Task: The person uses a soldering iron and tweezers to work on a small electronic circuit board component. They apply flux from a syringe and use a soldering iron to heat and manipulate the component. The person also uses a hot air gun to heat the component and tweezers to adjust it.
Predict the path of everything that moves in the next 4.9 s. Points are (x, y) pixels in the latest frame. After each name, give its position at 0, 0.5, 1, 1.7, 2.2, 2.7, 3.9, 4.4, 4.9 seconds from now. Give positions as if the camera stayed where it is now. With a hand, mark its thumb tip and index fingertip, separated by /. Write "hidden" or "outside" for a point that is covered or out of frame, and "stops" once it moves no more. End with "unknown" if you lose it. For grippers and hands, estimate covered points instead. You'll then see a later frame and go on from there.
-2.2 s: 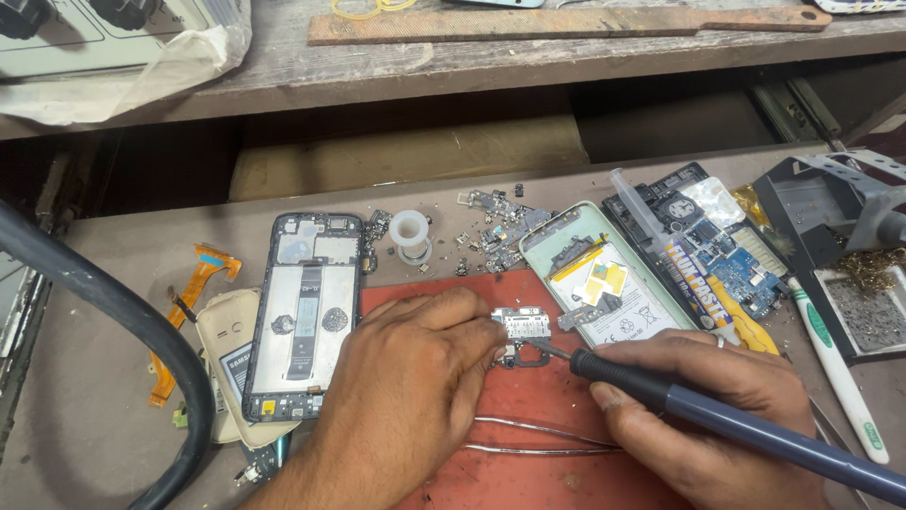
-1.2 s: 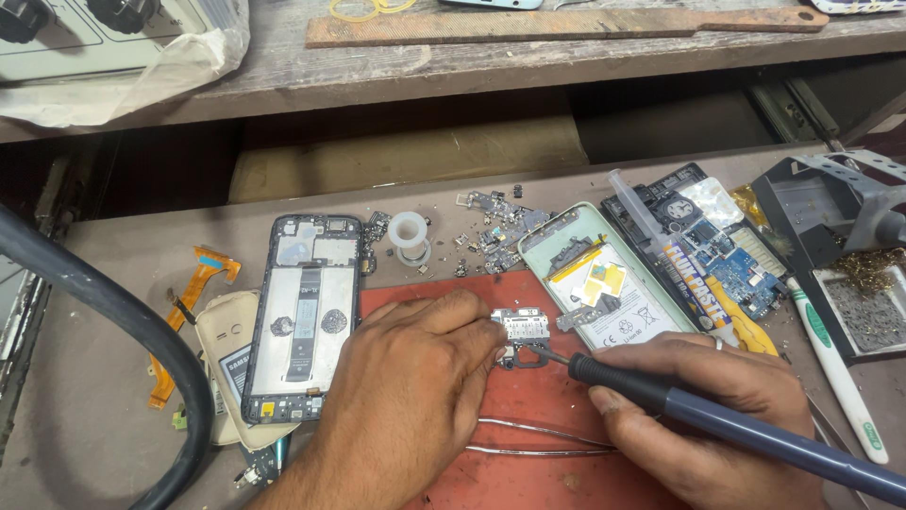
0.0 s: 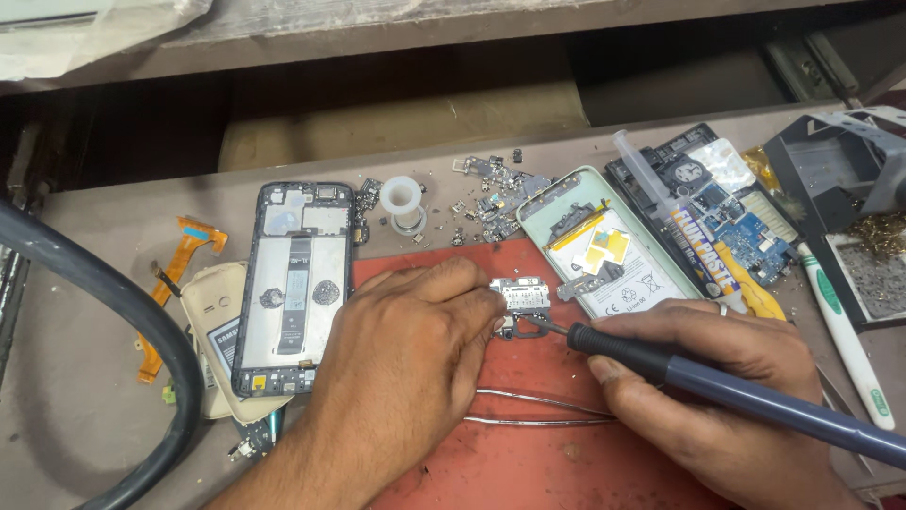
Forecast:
blue-handled soldering iron: (715, 384) (712, 385) (715, 385) (718, 382) (729, 381) (732, 378) (704, 355) (716, 344) (693, 349)
dark grey wire spool: hidden hidden hidden hidden (423, 324) (436, 297) (490, 258) (520, 286) (482, 319)
left hand: (481, 325)/(492, 310) (484, 326)/(494, 311) (480, 328)/(494, 312) (486, 329)/(496, 310) (477, 293)/(485, 264) (440, 314)/(460, 268) (516, 272)/(523, 234) (528, 295)/(541, 259) (453, 299)/(496, 266)
right hand: (607, 374)/(597, 328) (612, 376)/(598, 328) (613, 370)/(604, 330) (615, 367)/(606, 330) (630, 361)/(622, 321) (640, 353)/(644, 309) (545, 330)/(570, 251) (545, 304)/(572, 241) (552, 309)/(576, 257)

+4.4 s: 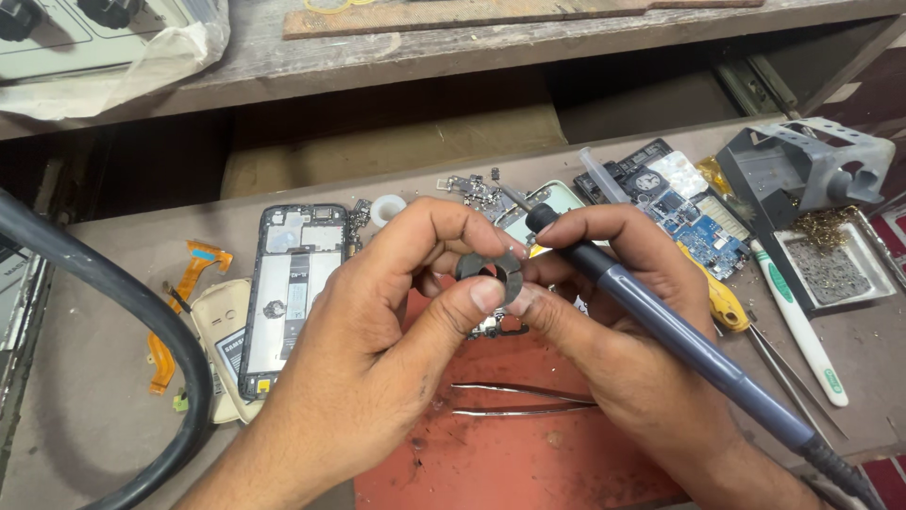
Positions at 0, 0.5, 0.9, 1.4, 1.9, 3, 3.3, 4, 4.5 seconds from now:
blue-handled soldering iron: (668, 326) (652, 334) (634, 344) (624, 347) (583, 362) (645, 344) (643, 344) (636, 347) (647, 342)
dark grey wire spool: (488, 278) (459, 310) (437, 333) (456, 348) (471, 367) (439, 241) (446, 192) (433, 199) (425, 204)
left hand: (496, 286)/(508, 255) (435, 295)/(472, 264) (500, 323)/(488, 309) (484, 334)/(488, 316) (487, 353)/(485, 340) (431, 270)/(450, 217) (442, 212)/(449, 173) (409, 218)/(430, 172) (498, 318)/(514, 281)
right hand: (518, 298)/(541, 241) (528, 304)/(547, 256) (523, 318)/(538, 261) (525, 323)/(535, 268) (530, 332)/(516, 295) (540, 307)/(558, 257) (543, 310)/(557, 263) (541, 309)/(555, 266) (543, 303)/(560, 253)

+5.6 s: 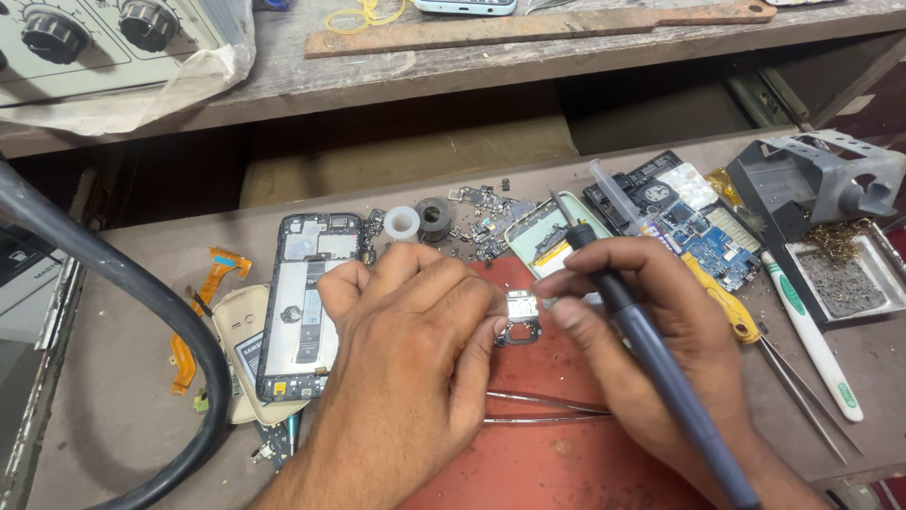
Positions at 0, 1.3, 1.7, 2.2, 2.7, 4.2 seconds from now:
blue-handled soldering iron: (648, 351) (696, 340) (695, 340) (669, 333) (660, 328) (631, 349)
small phone circuit board: (515, 316) (502, 319) (510, 300) (497, 324) stops
left hand: (487, 332)/(493, 319) (481, 359)/(494, 292) (468, 332)/(472, 320) (464, 304)/(473, 292) (456, 312)/(476, 288) (488, 333)/(495, 297)
right hand: (561, 309)/(571, 267) (570, 303)/(598, 252) (567, 299)/(596, 248) (552, 301)/(572, 249) (552, 301)/(571, 248) (539, 320)/(552, 273)

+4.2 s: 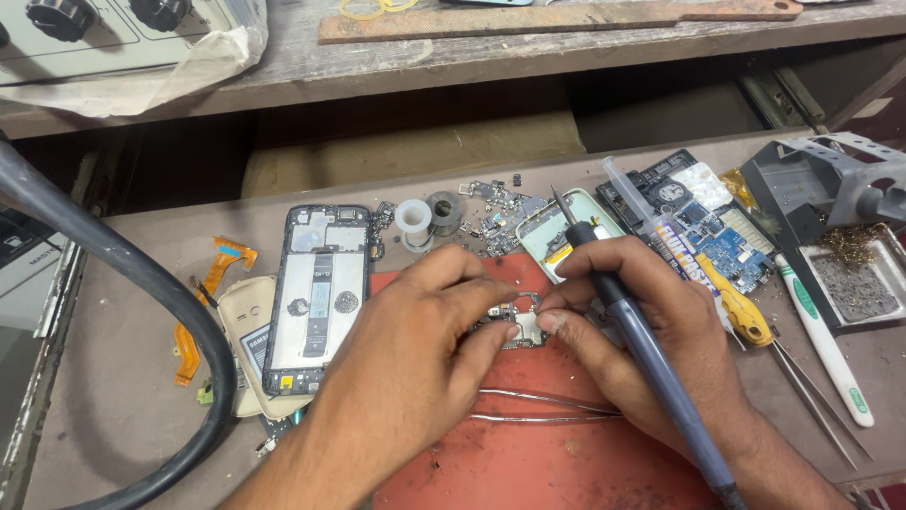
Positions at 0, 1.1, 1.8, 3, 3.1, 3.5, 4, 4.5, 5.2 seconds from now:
blue-handled soldering iron: (648, 351) (613, 364) (624, 401) (659, 386) (690, 370) (862, 330) outside outside outside
small phone circuit board: (517, 323) (514, 321) (515, 321) (517, 320) (519, 320) (522, 321) (553, 328) stops
left hand: (502, 331)/(510, 296) (482, 341)/(479, 346) (483, 346)/(484, 339) (467, 365)/(490, 339) (468, 360)/(489, 334) (487, 343)/(505, 319) (538, 331)/(562, 302) (881, 188)/outside (833, 141)/(872, 125)
right hand: (553, 320)/(568, 272) (547, 330)/(548, 283) (576, 367)/(555, 337) (604, 346)/(571, 314) (626, 332)/(601, 299) (795, 289)/(780, 237) outside outside outside

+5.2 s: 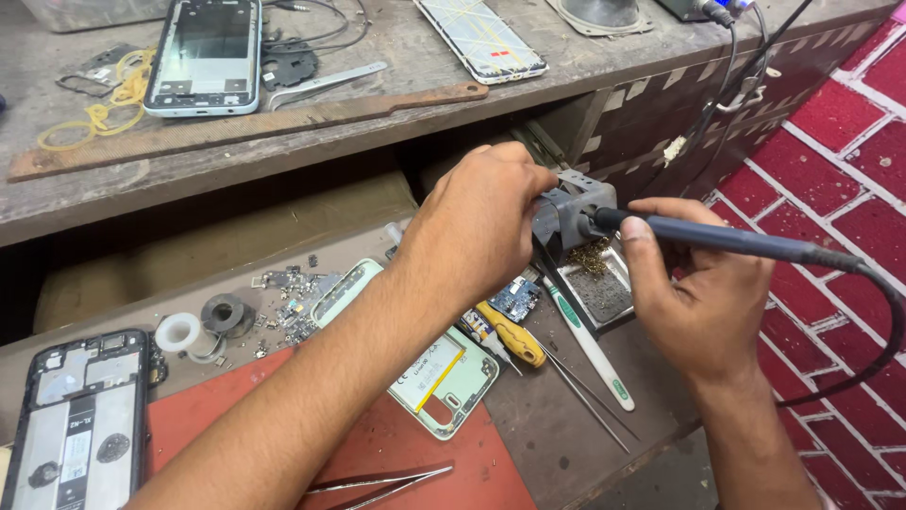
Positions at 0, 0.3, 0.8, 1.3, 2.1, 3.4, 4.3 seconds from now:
blue-handled soldering iron: (705, 237) (703, 227) (680, 254) (631, 234) stops
flux paste syringe: (474, 324) (474, 324) (474, 324) (482, 265) (438, 276) (427, 369) (434, 340)
left hand: (526, 205)/(550, 188) (509, 219)/(533, 205) (518, 246)/(545, 224) (459, 268)/(476, 245) (338, 397)/(326, 314) (327, 476)/(346, 417) (262, 443)/(277, 401)
right hand: (633, 222)/(631, 209) (625, 220)/(625, 216) (602, 250)/(611, 234) (469, 318)/(478, 294) (413, 326)/(414, 299) (389, 422)/(479, 260) (396, 383)/(471, 270)

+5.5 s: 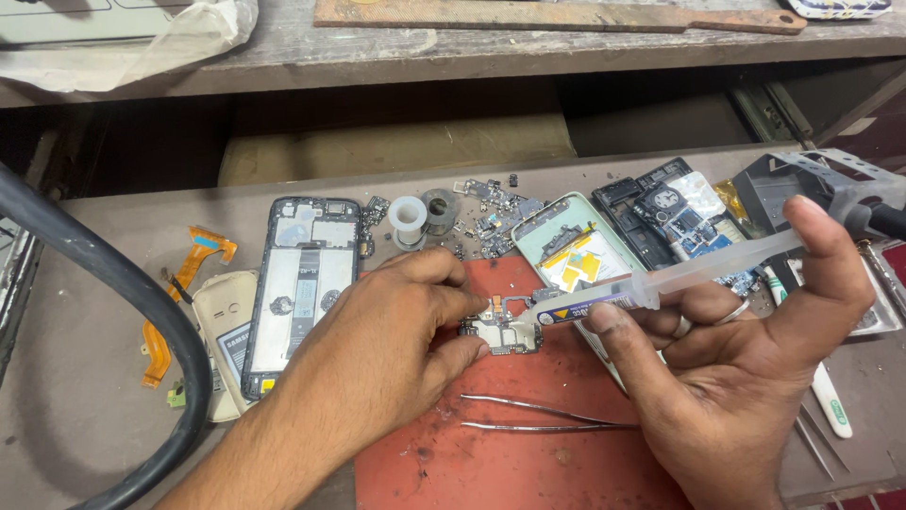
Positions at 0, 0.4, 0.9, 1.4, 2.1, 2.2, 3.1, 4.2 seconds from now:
small phone circuit board: (501, 327) (501, 328) (500, 328) (501, 326) (501, 328) (500, 328) (502, 328) (517, 304)
flux paste syringe: (640, 289) (638, 291) (643, 289) (638, 289) (640, 286) (652, 285) (746, 195) (687, 250)
left hand: (474, 350)/(473, 313) (474, 352)/(473, 312) (474, 353)/(473, 313) (477, 349)/(473, 315) (475, 354)/(474, 312) (474, 354)/(475, 305) (479, 342)/(471, 290) (489, 314)/(483, 293)
right hand: (612, 314)/(787, 213) (604, 316)/(783, 213) (614, 313)/(792, 212) (610, 314)/(790, 206) (611, 315)/(787, 207) (628, 311)/(818, 209) (740, 238)/(753, 166) (585, 380)/(592, 359)

